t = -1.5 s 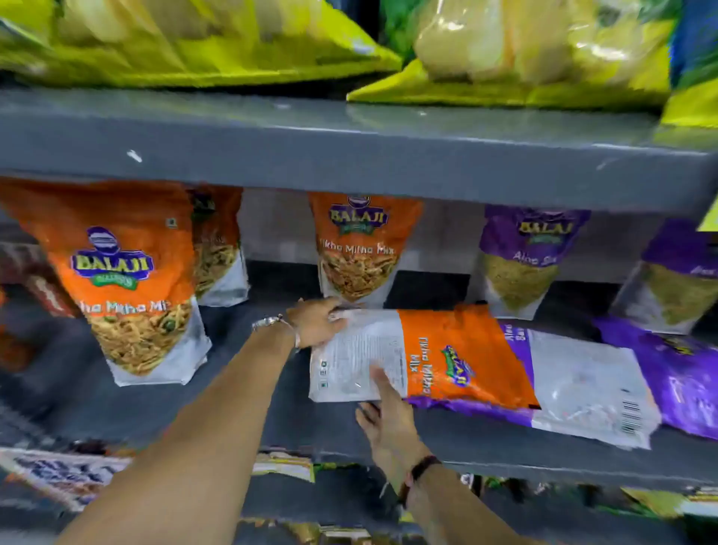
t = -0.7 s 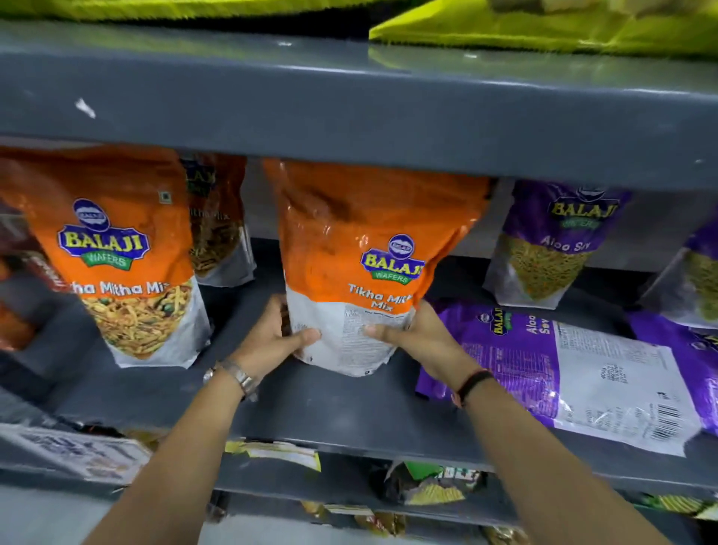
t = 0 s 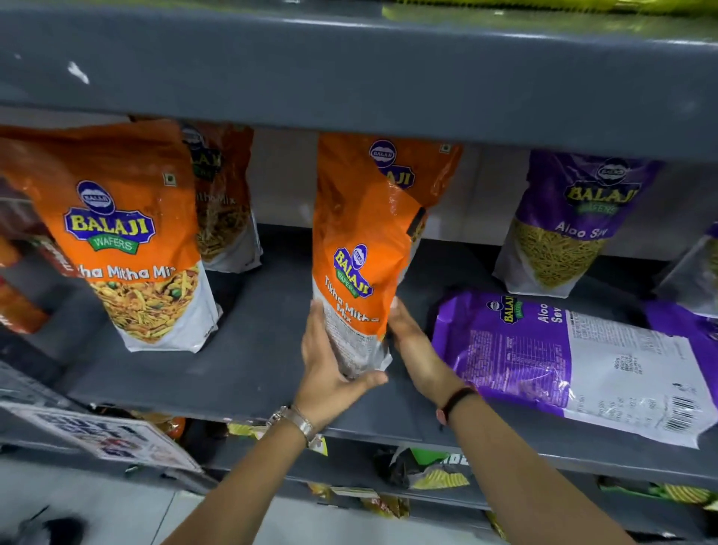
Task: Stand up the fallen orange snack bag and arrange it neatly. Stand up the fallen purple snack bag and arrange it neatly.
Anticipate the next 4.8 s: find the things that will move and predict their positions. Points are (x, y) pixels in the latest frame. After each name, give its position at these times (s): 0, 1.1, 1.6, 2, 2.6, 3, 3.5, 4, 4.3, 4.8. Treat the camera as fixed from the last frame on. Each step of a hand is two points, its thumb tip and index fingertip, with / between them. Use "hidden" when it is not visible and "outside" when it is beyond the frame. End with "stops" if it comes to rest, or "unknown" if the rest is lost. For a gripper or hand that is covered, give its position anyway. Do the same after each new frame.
orange Balaji Tikha Mitha Mix bag: (361, 273) (358, 257) stops
purple Balaji Aloo Sev bag: (572, 365) (572, 365) (597, 376) (695, 294) (644, 310) (615, 299) (617, 290) (612, 283) stops
purple Balaji Aloo Sev bag: (693, 343) (693, 343) (693, 343) (693, 343) (693, 343) (693, 343) (693, 343) (693, 343) outside outside
left hand: (394, 373)/(326, 296) (380, 365)/(329, 351) (547, 387)/(547, 380) (590, 290)/(613, 280) (596, 373)/(537, 335) (564, 370)/(525, 326) (571, 370)/(522, 317) (637, 391)/(556, 378) outside outside
right hand: (384, 299)/(364, 286) (490, 301)/(497, 268) (605, 342)/(597, 325) (621, 350)/(618, 314) (684, 317)/(602, 309) (651, 301)/(598, 289) (618, 336)/(596, 316) outside outside outside

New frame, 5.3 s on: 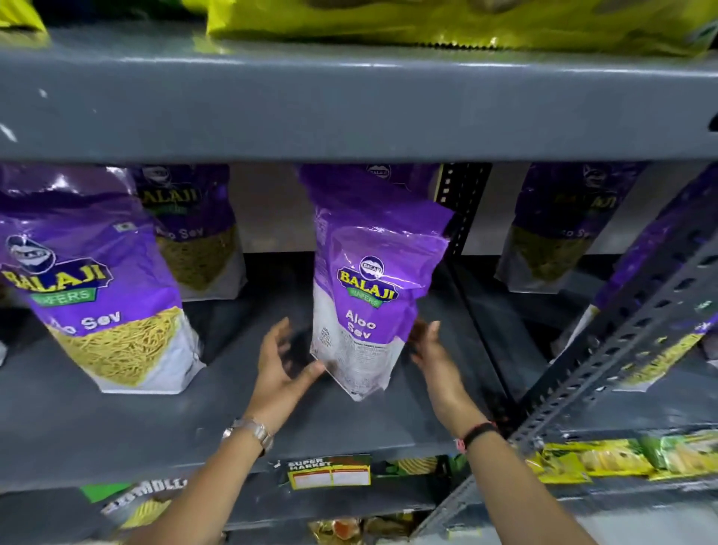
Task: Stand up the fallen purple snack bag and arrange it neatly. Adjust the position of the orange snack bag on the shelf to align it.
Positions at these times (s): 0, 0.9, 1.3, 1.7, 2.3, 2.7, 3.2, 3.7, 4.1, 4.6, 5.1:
purple Balaji Aloo Sev bag: (84, 283) (84, 283) (84, 283) (84, 283) (84, 283) (84, 283) (113, 303) (134, 307) (107, 313) stops
purple Balaji Aloo Sev bag: (368, 298) (374, 278) (370, 280) (382, 289) (391, 300) stops
left hand: (330, 365)/(295, 317) (345, 372)/(321, 318) (352, 372)/(328, 332) (358, 384)/(331, 341) (339, 400)/(299, 339) (119, 398)/(56, 367) (108, 415)/(118, 373) (134, 421)/(119, 385) (46, 434)/(11, 390) outside outside
right hand: (426, 321)/(398, 316) (371, 373)/(396, 321) (382, 378)/(401, 333) (395, 387)/(413, 345) (398, 398)/(437, 366) (203, 401)/(235, 349) (172, 408)/(202, 359) (173, 417)/(206, 369) (74, 451)/(82, 419) outside/(1, 332) outside

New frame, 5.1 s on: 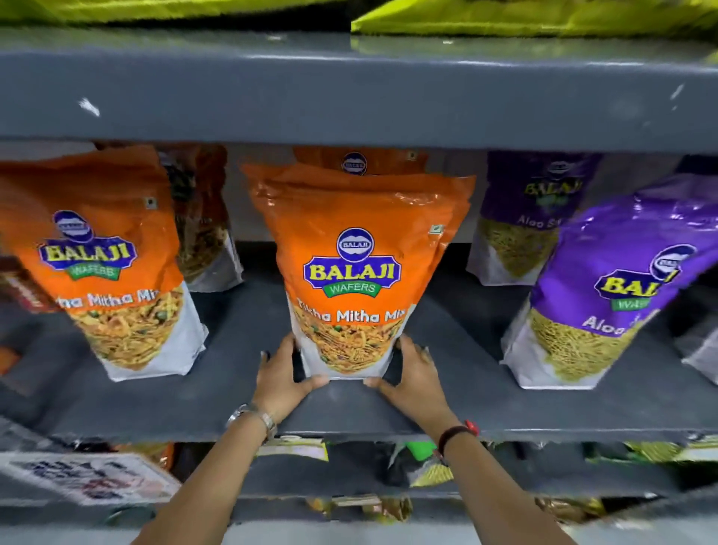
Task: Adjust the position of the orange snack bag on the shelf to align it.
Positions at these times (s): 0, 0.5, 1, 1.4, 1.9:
orange Balaji Tikha Mitha Mix bag: (353, 278) (361, 288) (363, 286) (369, 288) (369, 288)
orange Balaji Tikha Mitha Mix bag: (103, 267) (103, 267) (103, 267) (103, 267) (131, 273)
left hand: (330, 372)/(302, 334) (327, 382)/(301, 344) (322, 385)/(288, 339) (141, 396)/(91, 367) (127, 377)/(109, 328)
right hand: (362, 375)/(386, 337) (370, 390)/(391, 346) (377, 399)/(402, 350) (227, 401)/(231, 369) (144, 386)/(191, 342)

